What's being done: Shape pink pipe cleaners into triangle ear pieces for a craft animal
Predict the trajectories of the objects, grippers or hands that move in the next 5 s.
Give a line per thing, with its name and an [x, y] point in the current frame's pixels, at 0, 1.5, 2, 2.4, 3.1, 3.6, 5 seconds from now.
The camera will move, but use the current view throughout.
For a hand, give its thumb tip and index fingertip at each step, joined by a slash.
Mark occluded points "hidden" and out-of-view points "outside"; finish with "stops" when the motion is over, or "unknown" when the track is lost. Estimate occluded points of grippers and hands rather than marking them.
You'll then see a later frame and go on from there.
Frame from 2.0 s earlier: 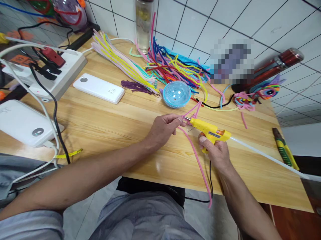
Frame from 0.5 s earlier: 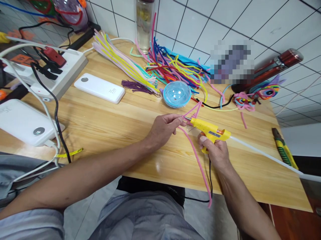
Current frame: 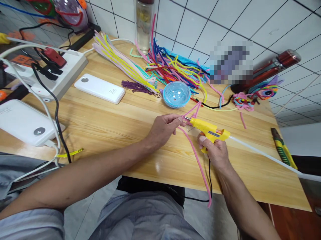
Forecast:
yellow hot glue gun: [209, 131] [225, 125] stops
pink pipe cleaner with triangle loop: [188, 122] [188, 121] [189, 116] [191, 115] [192, 116] stops
right hand: [198, 136]/[201, 142] [213, 138]/[213, 138] [195, 130]/[196, 133] [317, 112]/outside [196, 122]/[196, 124] [194, 121]/[194, 124] [193, 122]/[199, 114]

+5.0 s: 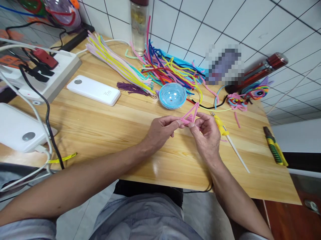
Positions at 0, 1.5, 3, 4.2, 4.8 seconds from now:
pink pipe cleaner with triangle loop: [190, 117] [190, 120] [188, 118] [201, 115] [254, 81]
left hand: [182, 122]/[185, 123] [183, 123]/[183, 128] [181, 118]/[180, 125] [192, 119]/[189, 128] [243, 88]/[229, 95]
right hand: [189, 123]/[194, 115] [188, 124]/[189, 120] [195, 121]/[191, 128] [205, 119]/[200, 122] [260, 87]/[251, 95]

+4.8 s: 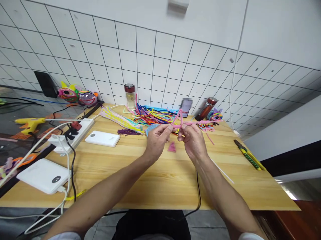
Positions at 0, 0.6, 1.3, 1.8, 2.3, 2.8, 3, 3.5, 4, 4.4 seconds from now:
pink pipe cleaner with triangle loop: [179, 122] [180, 113] [178, 115] [178, 115] [178, 115] [178, 115] [176, 115] [176, 116] [174, 120] [172, 121]
left hand: [174, 126]/[175, 129] [177, 120]/[176, 119] [173, 116]/[172, 120] [176, 118]/[173, 122] [173, 118]/[173, 122] [174, 118]/[173, 123] [176, 119]/[175, 123] [176, 119]/[172, 128] [172, 112]/[172, 115] [170, 107]/[169, 115]
right hand: [180, 125]/[183, 127] [181, 115]/[182, 119] [180, 116]/[183, 121] [180, 117]/[182, 121] [181, 117]/[183, 121] [180, 117]/[181, 121] [179, 117]/[181, 121] [180, 116]/[183, 123] [177, 119]/[178, 125] [174, 120]/[176, 125]

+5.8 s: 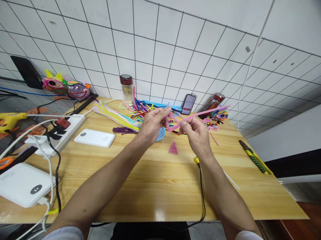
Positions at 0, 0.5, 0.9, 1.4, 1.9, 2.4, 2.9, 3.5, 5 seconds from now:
pink pipe cleaner with triangle loop: [177, 123] [176, 123] [176, 123] [177, 123] [177, 123] [178, 123] [179, 119] [178, 118] [181, 118]
left hand: [175, 104]/[168, 116] [175, 104]/[168, 116] [174, 103]/[170, 115] [177, 106]/[172, 118] [176, 107]/[174, 114] [180, 114]/[177, 115] [184, 121]/[177, 125] [185, 120]/[179, 122] [180, 121]/[183, 117]
right hand: [179, 120]/[181, 127] [179, 121]/[181, 127] [179, 121]/[181, 127] [180, 120]/[182, 126] [180, 121]/[182, 127] [181, 121]/[182, 127] [182, 118]/[183, 125] [179, 120]/[181, 123] [180, 120]/[186, 117]

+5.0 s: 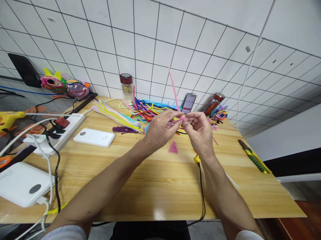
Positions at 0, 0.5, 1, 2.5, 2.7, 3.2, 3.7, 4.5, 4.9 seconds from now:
pink pipe cleaner with triangle loop: [182, 117] [181, 118] [181, 118] [186, 118] [185, 119] [183, 120] [183, 120] [182, 129] [184, 129]
left hand: [181, 121]/[184, 116] [183, 120]/[178, 119] [183, 121]/[181, 121] [182, 121]/[189, 118] [182, 121]/[188, 119] [180, 121]/[185, 119] [181, 120]/[184, 119] [182, 125]/[184, 127] [183, 127]/[187, 123]

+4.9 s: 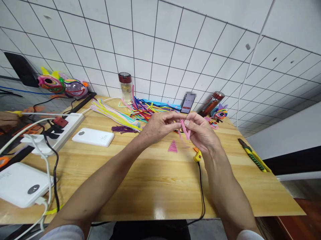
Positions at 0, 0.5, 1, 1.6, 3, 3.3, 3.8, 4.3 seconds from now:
pink pipe cleaner with triangle loop: [184, 128] [182, 121] [184, 124] [186, 125] [183, 114] stops
left hand: [183, 126]/[187, 122] [188, 122]/[180, 120] [185, 119]/[181, 124] [184, 123]/[180, 124] [180, 116]/[173, 115] stops
right hand: [183, 122]/[187, 121] [181, 122]/[182, 117] [187, 117]/[185, 117] [184, 119]/[183, 118] [181, 123]/[184, 125] [182, 122]/[185, 127] [184, 120]/[186, 125] [185, 121]/[186, 125]

